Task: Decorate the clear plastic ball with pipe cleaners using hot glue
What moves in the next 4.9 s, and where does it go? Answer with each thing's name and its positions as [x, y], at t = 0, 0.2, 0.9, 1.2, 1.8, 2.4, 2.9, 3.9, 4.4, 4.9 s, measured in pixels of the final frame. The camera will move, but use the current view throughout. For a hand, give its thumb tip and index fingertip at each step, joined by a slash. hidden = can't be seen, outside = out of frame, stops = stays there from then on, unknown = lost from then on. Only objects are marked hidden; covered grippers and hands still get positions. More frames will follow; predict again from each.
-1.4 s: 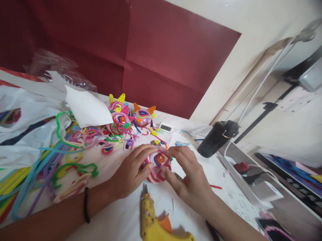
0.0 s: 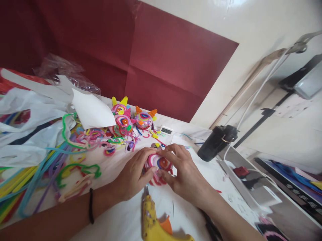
left hand: [151, 167]/[160, 152] [151, 166]/[159, 152] [148, 160]/[153, 149] [146, 159]/[151, 149] [147, 162]/[154, 151] [147, 165]/[154, 152] [147, 166]/[154, 156] [152, 166]/[158, 155] stops
right hand: [161, 168]/[156, 154] [161, 169]/[157, 154] [177, 159]/[168, 147] [175, 157]/[167, 151] [171, 171]/[163, 155] [169, 171]/[159, 157] [171, 168]/[159, 159] [173, 162]/[161, 160] [171, 160]/[163, 160] [166, 166]/[164, 166]

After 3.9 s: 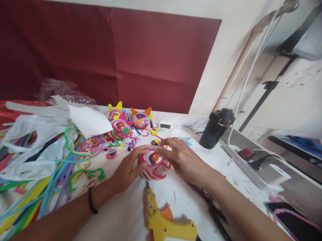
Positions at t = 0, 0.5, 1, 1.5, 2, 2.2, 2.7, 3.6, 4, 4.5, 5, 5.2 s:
clear plastic ball with pink pipe cleaner face: [154, 163] [155, 163] [154, 163] [155, 163] [155, 162] [155, 162] [155, 163] [154, 160] [151, 157] stops
left hand: [146, 163]/[151, 151] [148, 163]/[151, 151] [148, 162]/[151, 151] [144, 162]/[150, 155] [145, 157]/[150, 153] [146, 159]/[155, 151] [146, 161]/[155, 151] [148, 162]/[153, 151] [144, 156]/[147, 150] [144, 155]/[150, 147] [144, 154]/[149, 148] [141, 152]/[147, 149]
right hand: [167, 155]/[155, 155] [163, 154]/[156, 156] [159, 160]/[159, 161] [163, 157]/[158, 158] [164, 156]/[154, 153] [164, 156]/[154, 155] [164, 156]/[155, 155] [167, 155]/[159, 151] outside/[165, 213] outside/[157, 216] [179, 238]/[161, 225] outside/[163, 224]

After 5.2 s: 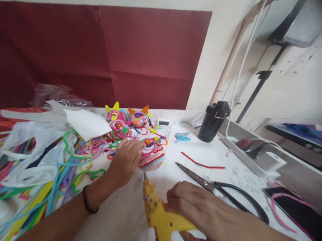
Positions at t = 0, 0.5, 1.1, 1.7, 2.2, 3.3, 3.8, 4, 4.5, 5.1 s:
yellow hot glue gun: [157, 214] [149, 192] [146, 191] [147, 190] [148, 191] [151, 193] [157, 190] [162, 189] [159, 217] [159, 214]
left hand: [140, 151]/[147, 147] [138, 151]/[146, 148] [138, 152]/[147, 149] [137, 152]/[147, 150] [139, 151]/[146, 151] [142, 151]/[146, 151] [142, 151]/[146, 150] [142, 152]/[146, 151] [143, 153]/[147, 152] [144, 153]/[149, 154]
right hand: [182, 232]/[165, 216] [172, 205]/[159, 192] [167, 200]/[158, 194] [168, 202]/[162, 199] [172, 198]/[165, 202] [177, 199]/[173, 211] [180, 197]/[176, 206] [186, 197]/[181, 203] [167, 220]/[170, 218] [157, 156]/[155, 146]

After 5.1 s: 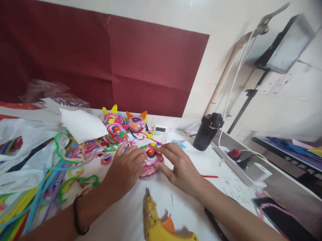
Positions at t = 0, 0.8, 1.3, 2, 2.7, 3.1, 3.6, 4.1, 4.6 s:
clear plastic ball with pink pipe cleaner face: [150, 161] [150, 161] [150, 162] [151, 161] [150, 161] [152, 165] [152, 166] [153, 167] [155, 168]
left hand: [143, 160]/[147, 160] [143, 161]/[147, 157] [142, 161]/[146, 160] [143, 163]/[147, 159] [147, 174]/[148, 159] [146, 176]/[149, 164] [147, 178]/[149, 166] [148, 177]/[150, 166] [148, 179]/[152, 169]
right hand: [156, 163]/[154, 153] [152, 164]/[151, 153] [152, 164]/[152, 155] [153, 163]/[152, 155] [154, 165]/[153, 154] [156, 170]/[156, 160] [156, 175]/[156, 163] [162, 175]/[158, 165] [162, 172]/[156, 158]

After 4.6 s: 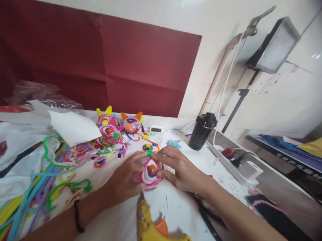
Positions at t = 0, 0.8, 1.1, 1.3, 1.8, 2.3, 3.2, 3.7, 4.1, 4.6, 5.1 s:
left hand: [142, 181]/[145, 172] [142, 180]/[146, 167] [143, 180]/[147, 168] [143, 180]/[144, 162] [145, 184]/[142, 155] [142, 185]/[145, 158] [140, 182]/[144, 161] [139, 182]/[147, 172] [137, 181]/[147, 172] [137, 181]/[146, 171] [137, 181]/[147, 169]
right hand: [155, 174]/[149, 160] [155, 174]/[148, 160] [155, 175]/[148, 161] [154, 176]/[148, 162] [155, 177]/[148, 160] [156, 180]/[152, 166] [158, 183]/[156, 170] [158, 182]/[155, 169] [159, 181]/[156, 170] [159, 181]/[156, 169] [162, 179]/[157, 170]

